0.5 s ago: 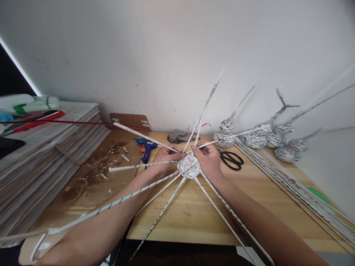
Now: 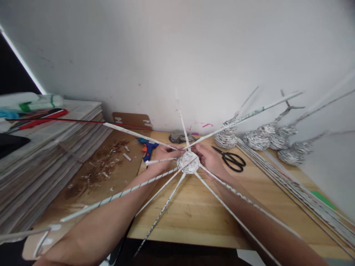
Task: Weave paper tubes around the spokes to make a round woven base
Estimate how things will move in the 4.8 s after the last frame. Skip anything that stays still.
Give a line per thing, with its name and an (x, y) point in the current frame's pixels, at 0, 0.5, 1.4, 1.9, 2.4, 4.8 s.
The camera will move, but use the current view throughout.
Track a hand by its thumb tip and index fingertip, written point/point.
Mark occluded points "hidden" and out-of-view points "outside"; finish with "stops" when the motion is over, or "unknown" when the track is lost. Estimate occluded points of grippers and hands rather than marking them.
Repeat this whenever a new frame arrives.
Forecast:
round woven paper base with spokes: (189, 162) (188, 163) (188, 164) (186, 167) (183, 163) (185, 155)
left hand: (185, 152)/(183, 149) (183, 153)/(185, 152) (187, 153)/(185, 151) (188, 157)/(185, 156) (183, 152)/(181, 153) (182, 146)/(179, 147)
right hand: (195, 145)/(191, 147) (188, 151)/(184, 156) (188, 152)/(184, 155) (188, 153)/(188, 156) (184, 162)/(183, 156) (207, 155)/(202, 163)

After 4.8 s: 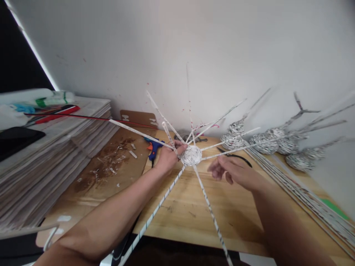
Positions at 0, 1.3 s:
round woven paper base with spokes: (191, 155) (195, 167)
left hand: (188, 146)/(185, 147) (193, 157)/(191, 157)
right hand: (214, 157)/(208, 164) (192, 169)/(191, 164)

